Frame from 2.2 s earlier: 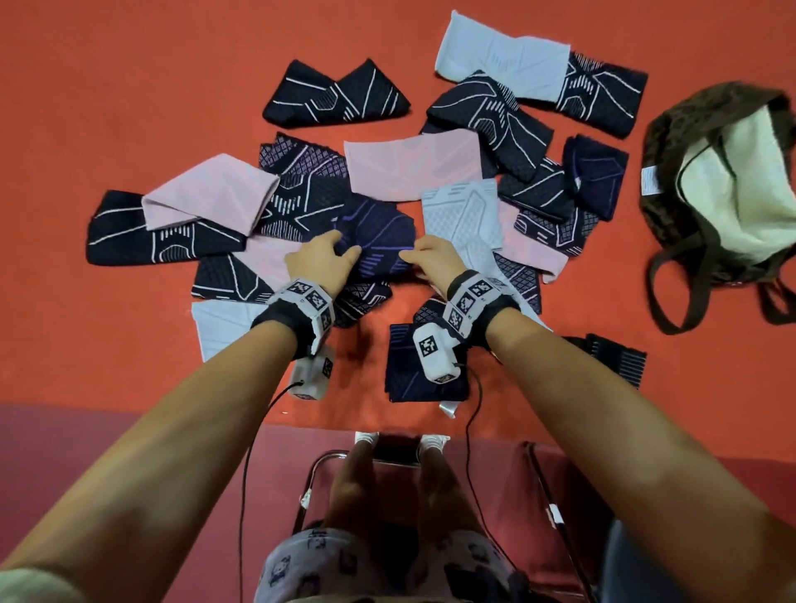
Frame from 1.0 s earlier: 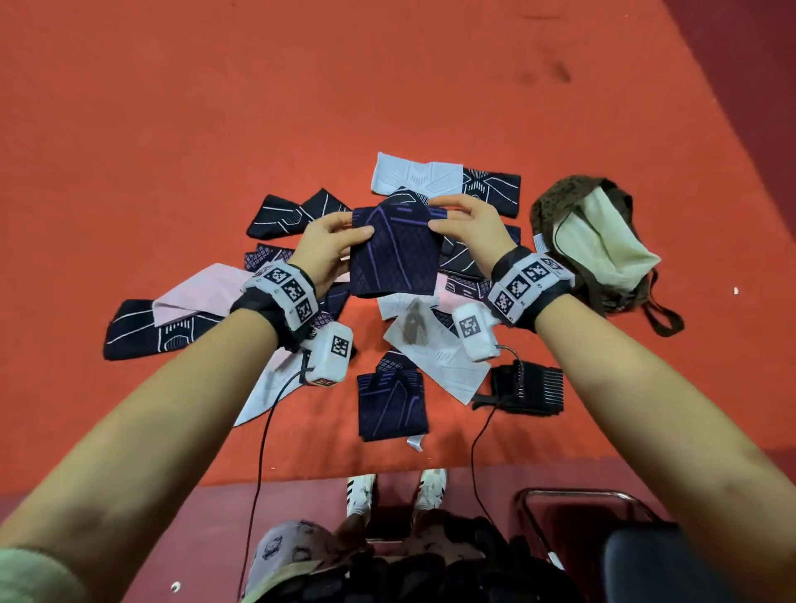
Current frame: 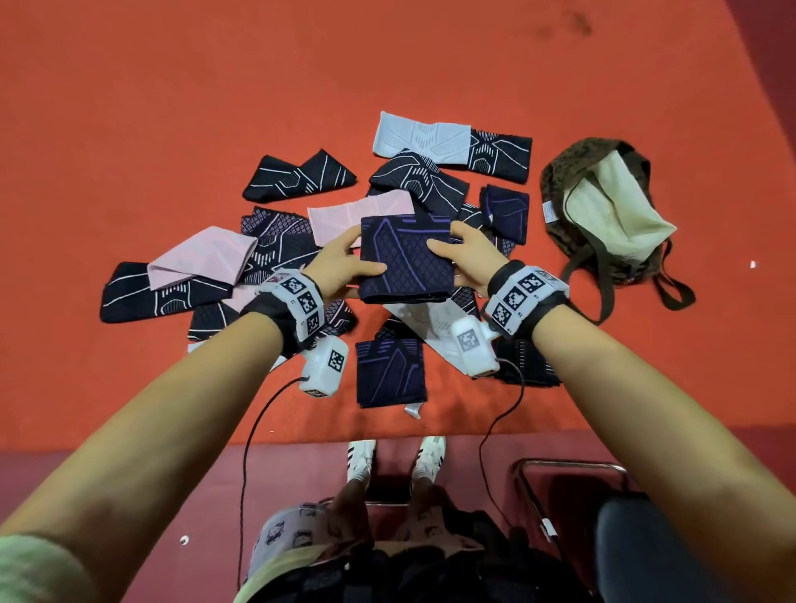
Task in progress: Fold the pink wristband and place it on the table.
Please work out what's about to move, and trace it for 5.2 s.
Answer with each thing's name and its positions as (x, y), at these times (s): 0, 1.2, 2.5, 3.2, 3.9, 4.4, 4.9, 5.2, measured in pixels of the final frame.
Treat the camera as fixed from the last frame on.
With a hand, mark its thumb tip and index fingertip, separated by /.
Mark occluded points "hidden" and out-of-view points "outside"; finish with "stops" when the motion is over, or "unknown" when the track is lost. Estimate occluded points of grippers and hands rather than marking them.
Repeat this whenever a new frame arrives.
navy wristband with purple lines: (405, 259) (394, 370) stops
navy wristband with purple lines: (505, 213) (505, 213) (508, 210) (520, 201) (508, 198) (426, 240) (411, 247) (410, 251)
left hand: (384, 269)/(382, 230) (380, 388)/(381, 342) (487, 231)/(490, 212) (503, 204)/(498, 176) (479, 197)/(462, 192) (405, 211)/(405, 213) (389, 231)/(383, 233) (383, 224)/(384, 231)
right hand: (427, 243)/(424, 234) (403, 381)/(401, 337) (514, 241)/(515, 226) (546, 203)/(542, 198) (524, 159)/(528, 160) (466, 239)/(471, 218) (441, 225)/(448, 225) (437, 218)/(448, 225)

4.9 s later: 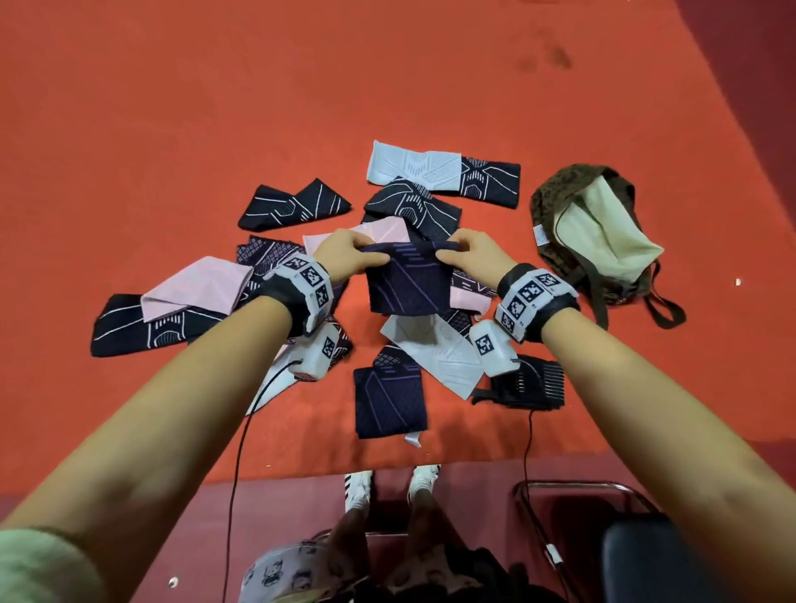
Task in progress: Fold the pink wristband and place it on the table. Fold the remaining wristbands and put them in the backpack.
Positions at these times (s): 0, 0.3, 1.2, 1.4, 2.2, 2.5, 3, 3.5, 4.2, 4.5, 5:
navy wristband with purple lines: (409, 277) (409, 282) (394, 392) (390, 398) (389, 394) (395, 400) stops
light blue wristband: (435, 352) (435, 352) (435, 352) (435, 352) (435, 352) (430, 338) (431, 337) (440, 301) (449, 262) (440, 271) (415, 292)
left hand: (387, 261)/(381, 263) (380, 255)/(381, 261) (370, 401)/(375, 388) (366, 412)/(366, 393) (375, 389)/(367, 362) (405, 341)/(389, 318) (423, 340)/(404, 347) (421, 290)/(428, 286) (409, 245)/(422, 251) (399, 252)/(405, 274) (396, 280)/(394, 265)
right hand: (438, 254)/(445, 254) (433, 247)/(445, 255) (413, 381)/(411, 371) (406, 392)/(405, 386) (402, 382)/(406, 359) (449, 342)/(457, 321) (444, 330)/(447, 328) (459, 282)/(449, 278) (482, 255)/(463, 248) (486, 276)/(466, 283) (445, 274)/(437, 261)

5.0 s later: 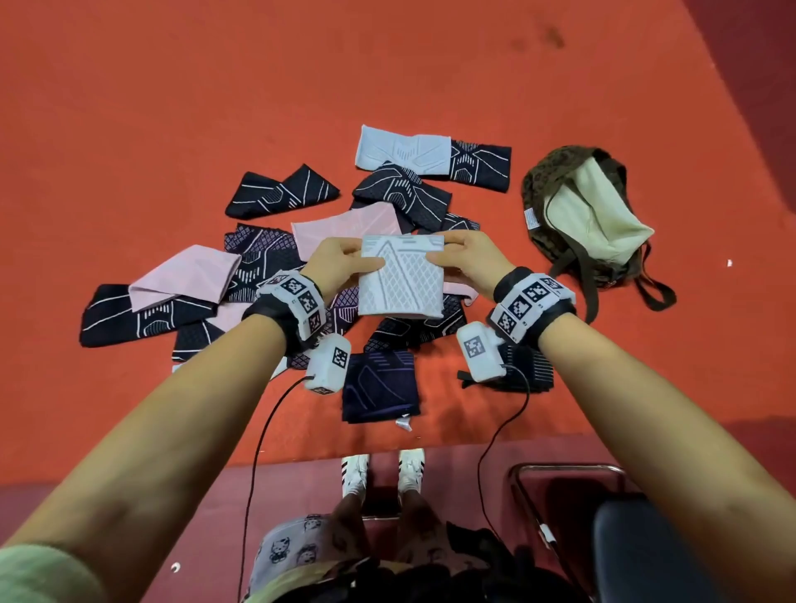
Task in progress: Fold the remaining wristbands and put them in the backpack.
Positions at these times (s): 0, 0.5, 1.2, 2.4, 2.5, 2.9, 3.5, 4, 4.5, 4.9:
light blue wristband: (400, 276) (382, 312) (378, 387) stops
light blue wristband: (388, 264) (388, 264) (388, 264) (388, 264) (396, 257) (392, 261) (392, 250) (410, 249) (399, 221) (364, 245)
left hand: (380, 264)/(379, 249) (364, 301)/(351, 306) (362, 393)/(366, 359) (382, 286)/(377, 257) (377, 270)/(371, 244) (367, 259)/(354, 244) (355, 237)/(356, 242) (389, 235)/(403, 211) (384, 208)/(380, 200) (342, 215)/(353, 215)
right hand: (429, 257)/(422, 244) (399, 306)/(396, 271) (400, 386)/(393, 357) (413, 296)/(421, 274) (420, 277)/(428, 258) (417, 245)/(418, 246) (408, 229)/(399, 225) (411, 222)/(400, 218) (432, 183)/(422, 172) (408, 221)/(403, 216)

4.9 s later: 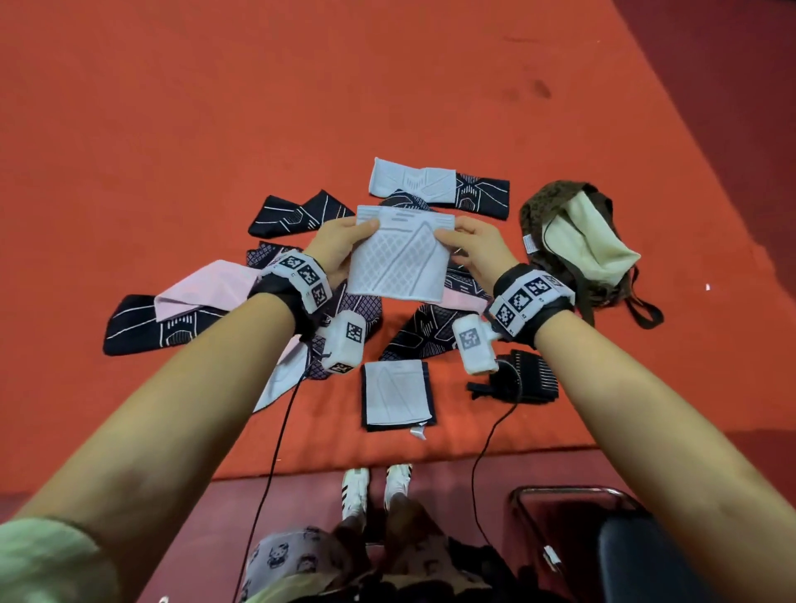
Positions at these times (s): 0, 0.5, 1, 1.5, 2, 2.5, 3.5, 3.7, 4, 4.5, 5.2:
light blue wristband: (400, 254) (403, 319) (395, 387) (396, 397) stops
light blue wristband: (413, 182) (413, 182) (413, 182) (413, 182) (413, 182) (413, 182) (413, 182) (414, 182) (438, 186) (462, 193) (437, 259)
left hand: (378, 228)/(388, 229) (385, 307)/(383, 300) (377, 380)/(362, 350) (376, 397)/(382, 365) (398, 419)/(386, 362) (407, 342)/(397, 305) (435, 215)/(436, 200) (434, 219)/(436, 202) (437, 212)/(437, 201) (453, 188)/(446, 191) (410, 241)/(414, 239)
right hand: (438, 234)/(434, 229) (430, 300)/(432, 292) (415, 381)/(426, 381) (422, 391)/(427, 365) (403, 415)/(402, 364) (416, 352)/(421, 320) (449, 203)/(455, 204) (449, 206)/(452, 205) (452, 215)/(461, 213) (479, 196)/(495, 184) (462, 230)/(457, 225)

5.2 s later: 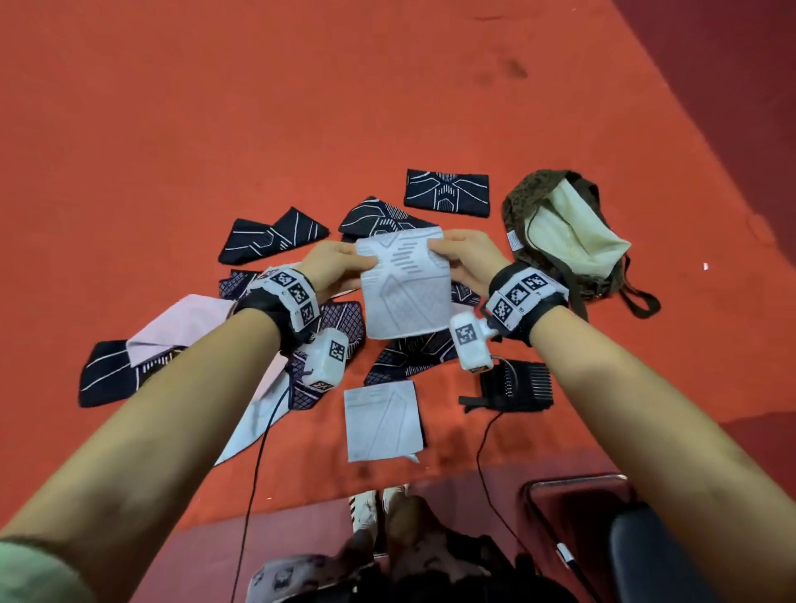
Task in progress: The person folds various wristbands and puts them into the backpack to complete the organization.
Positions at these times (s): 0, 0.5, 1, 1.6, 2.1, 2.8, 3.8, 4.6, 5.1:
light blue wristband: (405, 281) (397, 268) (398, 301) (388, 368) (382, 417) (383, 422) (376, 418) stops
light blue wristband: (256, 419) (256, 419) (256, 419) (256, 419) (256, 419) (256, 419) (238, 418) (230, 397) (258, 335)
left hand: (375, 265)/(379, 263) (360, 274)/(373, 260) (366, 283)/(368, 280) (376, 371)/(365, 353) (365, 429)/(364, 393) (382, 452)/(366, 395) (256, 439)/(232, 423) (214, 370)/(223, 356) (241, 320)/(246, 331)
right hand: (429, 249)/(423, 244) (433, 263)/(418, 255) (426, 272)/(422, 276) (415, 350)/(404, 342) (398, 427)/(394, 385) (399, 438)/(392, 389) (261, 427)/(258, 410) (266, 381)/(269, 381) (293, 298)/(292, 294)

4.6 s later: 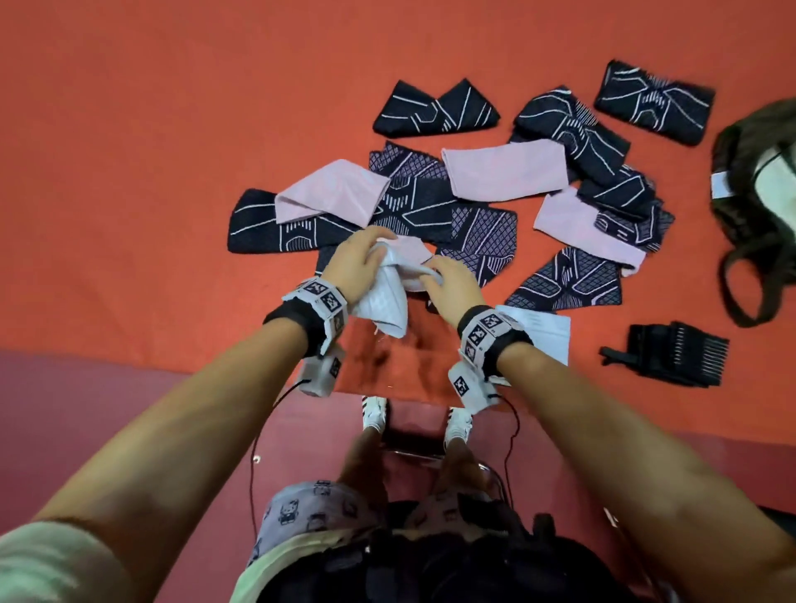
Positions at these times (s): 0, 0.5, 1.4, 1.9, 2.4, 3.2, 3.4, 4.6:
light blue wristband: (391, 285) (478, 226) (622, 255) (621, 274) (561, 347) (542, 349) (537, 349) (525, 349)
left hand: (384, 251)/(392, 240) (440, 202)/(434, 216) (539, 207)/(552, 213) (535, 263)/(568, 242) (517, 357)/(518, 320) (528, 370)/(518, 310) (528, 366)/(518, 307) (314, 209)/(332, 184)
right hand: (424, 278)/(424, 278) (517, 190)/(514, 184) (601, 219)/(612, 236) (626, 229)/(625, 242) (563, 354)/(555, 319) (538, 370)/(549, 323) (536, 366)/(547, 319) (400, 191)/(376, 174)

